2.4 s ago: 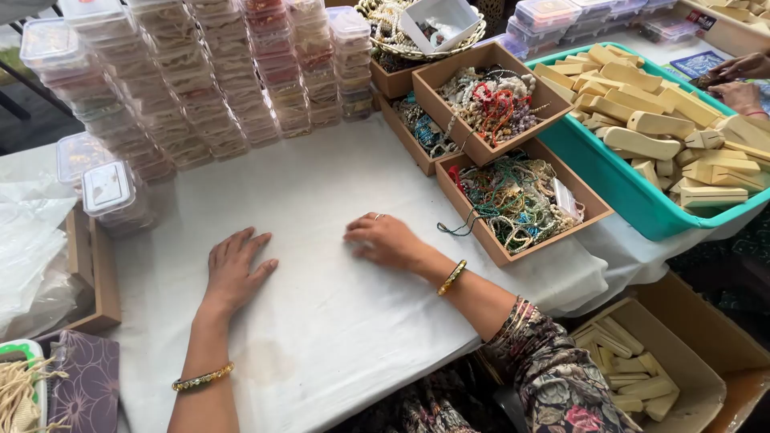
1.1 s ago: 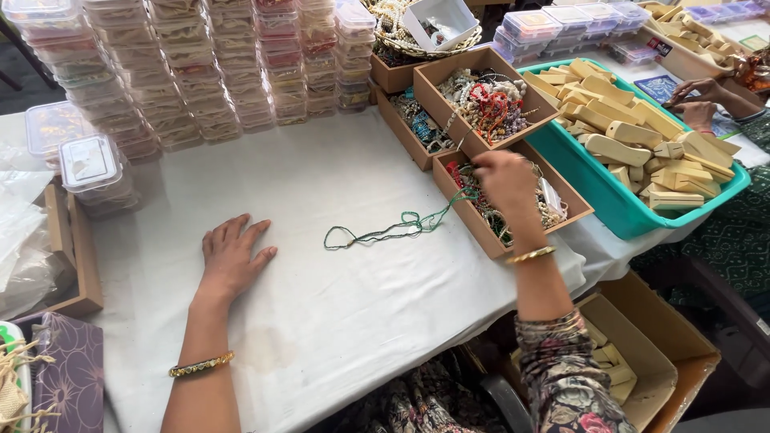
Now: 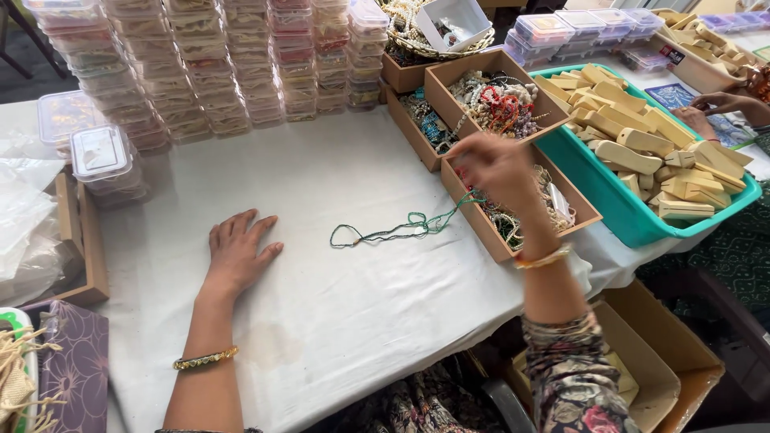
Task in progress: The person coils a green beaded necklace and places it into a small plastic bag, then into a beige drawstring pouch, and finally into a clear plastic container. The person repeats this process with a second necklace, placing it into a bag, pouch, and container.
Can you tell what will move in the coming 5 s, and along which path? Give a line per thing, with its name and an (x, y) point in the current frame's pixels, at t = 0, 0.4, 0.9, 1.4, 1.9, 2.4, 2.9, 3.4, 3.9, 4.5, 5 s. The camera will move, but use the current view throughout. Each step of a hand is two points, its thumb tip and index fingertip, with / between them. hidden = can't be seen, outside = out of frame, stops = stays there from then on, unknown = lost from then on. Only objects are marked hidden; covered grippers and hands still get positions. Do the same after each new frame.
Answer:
green beaded necklace: (411, 225) (387, 232) (324, 237) (318, 245) (313, 253) (310, 258) (316, 259) (309, 258) (310, 255) (312, 258) (299, 238)
left hand: (281, 247)/(273, 219) (281, 247)/(273, 220) (329, 261)/(329, 210) (306, 237)/(310, 236) (311, 240)/(312, 228) (309, 242)/(309, 217) (301, 244)/(311, 233) (281, 260)/(287, 236) (292, 257)/(287, 244) (286, 254)/(281, 250) (273, 233)/(282, 228)
right hand: (462, 157)/(450, 153) (422, 225)/(417, 215) (332, 234)/(313, 218) (341, 207)/(327, 198) (317, 228)/(308, 211) (312, 237)/(302, 221) (322, 236)/(304, 218) (321, 240)/(308, 232) (301, 271)/(290, 229) (311, 275)/(298, 241) (319, 246)/(321, 239)

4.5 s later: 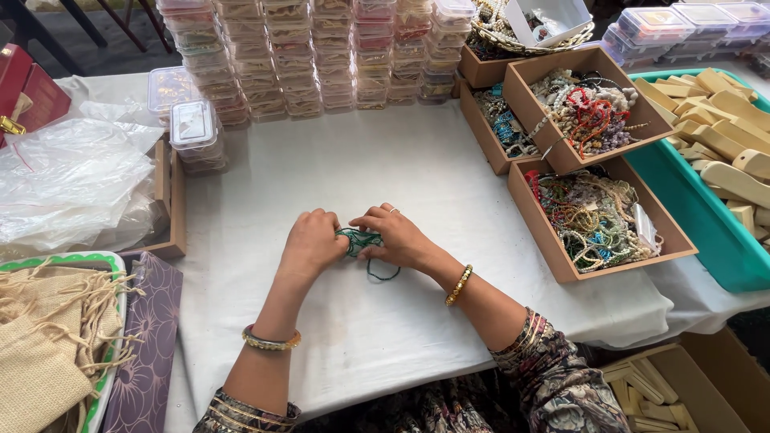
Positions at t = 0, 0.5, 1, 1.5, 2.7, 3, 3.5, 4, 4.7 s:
green beaded necklace: (362, 243) (352, 222) (355, 231) (361, 238) (352, 234) (352, 239) (343, 228) (362, 228) (370, 234)
left hand: (338, 236)/(334, 232) (329, 215)/(338, 210) (340, 214)/(358, 209) (350, 203)/(375, 209) (354, 227)/(363, 208) (342, 203)/(373, 210) (335, 207)/(348, 201) (345, 210)/(368, 210) (377, 221)/(382, 207)
right hand: (359, 260)/(351, 225) (370, 233)/(373, 226) (376, 226)/(366, 220) (384, 235)/(351, 198) (381, 215)/(377, 200) (364, 231)/(360, 228) (361, 244)/(333, 250) (366, 223)/(367, 221) (377, 221)/(369, 215)

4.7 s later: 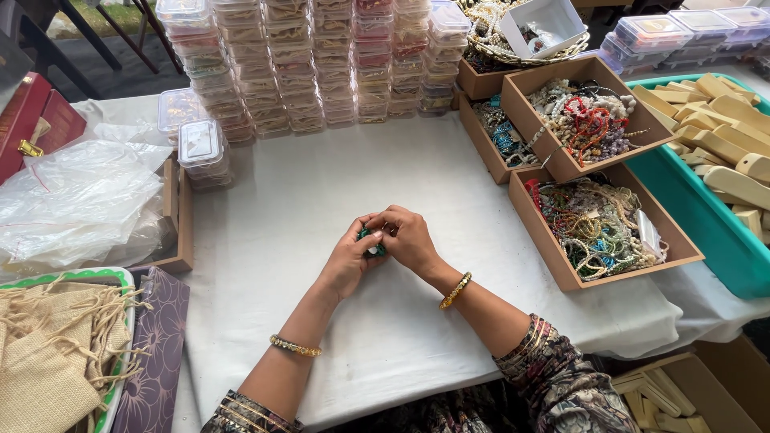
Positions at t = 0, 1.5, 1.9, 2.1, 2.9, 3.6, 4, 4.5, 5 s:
green beaded necklace: (372, 243) (384, 233) (388, 236) (388, 231) (381, 230) (372, 234) (374, 230) (408, 197) (399, 201)
small clear zip bag: hidden hidden hidden hidden hidden hidden (190, 111) (370, 236) (365, 226)
left hand: (378, 231)/(384, 217) (378, 259)/(394, 205) (388, 246)/(393, 209) (380, 235)/(390, 208) (390, 248)/(375, 196) (125, 158)/(108, 174) (163, 115)/(155, 93) (352, 235)/(356, 219) (361, 241)/(358, 244)
right hand: (379, 230)/(371, 225) (397, 204)/(371, 199) (397, 206)/(370, 198) (394, 207)/(367, 203) (381, 218)/(367, 207) (369, 227)/(355, 217) (371, 223)/(358, 214) (406, 189)/(401, 177) (397, 193)/(388, 180)

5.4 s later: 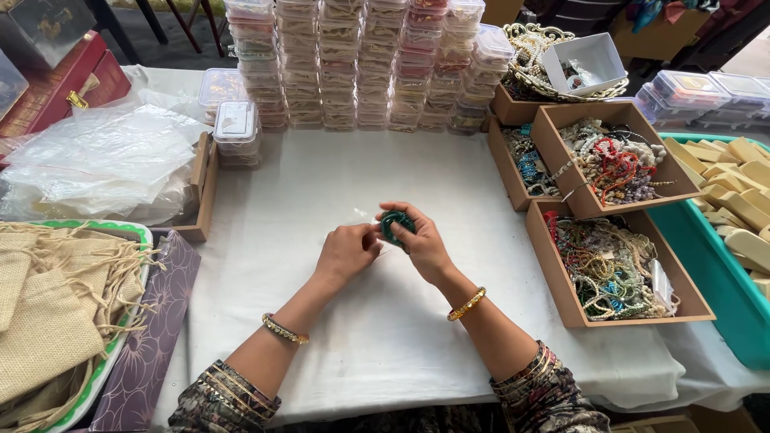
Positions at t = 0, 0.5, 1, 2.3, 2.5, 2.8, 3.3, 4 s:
green beaded necklace: (396, 226) (388, 242) (388, 244) (383, 237) (386, 241) (395, 244) (381, 231) (374, 235)
small clear zip bag: (371, 229) (371, 240) (366, 236) (371, 234) (372, 238) (384, 237) (380, 233) (374, 235)
left hand: (379, 246)/(370, 247) (370, 230)/(365, 238) (376, 250)/(372, 241) (367, 229)/(374, 216) (371, 228)/(381, 222) (386, 238)/(389, 223) (367, 219)/(374, 219) (366, 217)/(370, 219)
right hand: (391, 223)/(382, 207) (385, 244)/(377, 239) (388, 252)/(387, 221) (387, 239)/(383, 233) (393, 240)/(387, 230) (400, 238)/(392, 213) (388, 243)/(391, 219) (384, 243)/(391, 232)

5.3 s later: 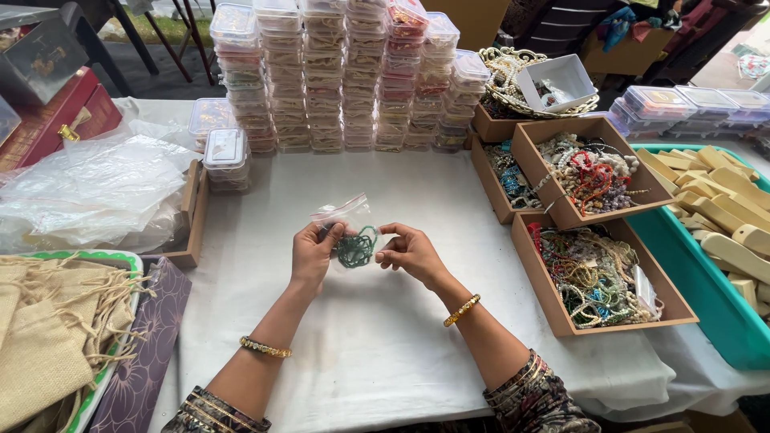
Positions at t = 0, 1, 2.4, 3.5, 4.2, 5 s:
green beaded necklace: (355, 248) (375, 260) (367, 262) (364, 267) (355, 262) (370, 252)
small clear zip bag: (350, 233) (374, 247) (368, 251) (364, 253) (357, 249) (370, 249)
left hand: (341, 224)/(348, 227) (364, 245)/(360, 221) (365, 253)/(357, 250) (368, 254)/(359, 247) (357, 240)/(353, 242) (357, 247)/(354, 249)
right hand: (377, 255)/(376, 234) (384, 240)/(388, 239) (377, 256)/(384, 252) (376, 261)/(371, 242) (372, 254)/(375, 231) (385, 247)/(387, 247)

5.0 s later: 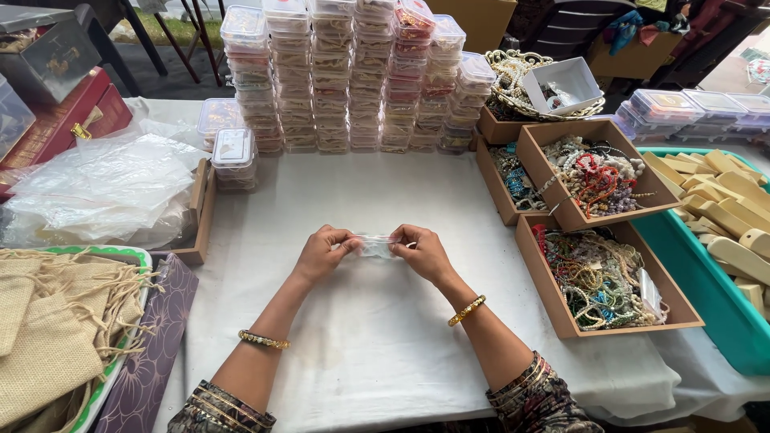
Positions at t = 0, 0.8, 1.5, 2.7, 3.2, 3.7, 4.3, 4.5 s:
small clear zip bag: (374, 247) (374, 255) (374, 255) (377, 251) (380, 250) (375, 263) stops
left hand: (362, 245)/(359, 247) (363, 246)/(353, 252) (358, 239)/(350, 243) (379, 250)/(374, 238) (368, 238)/(358, 223) (10, 290)/outside (102, 395)/(104, 332) (27, 357)/(58, 339)
right hand: (390, 246)/(391, 245) (388, 253)/(393, 257) (390, 246)/(397, 249) (378, 255)/(378, 247) (390, 247)/(378, 237) (390, 259)/(374, 249) (390, 264)/(374, 255) (389, 265)/(375, 256)

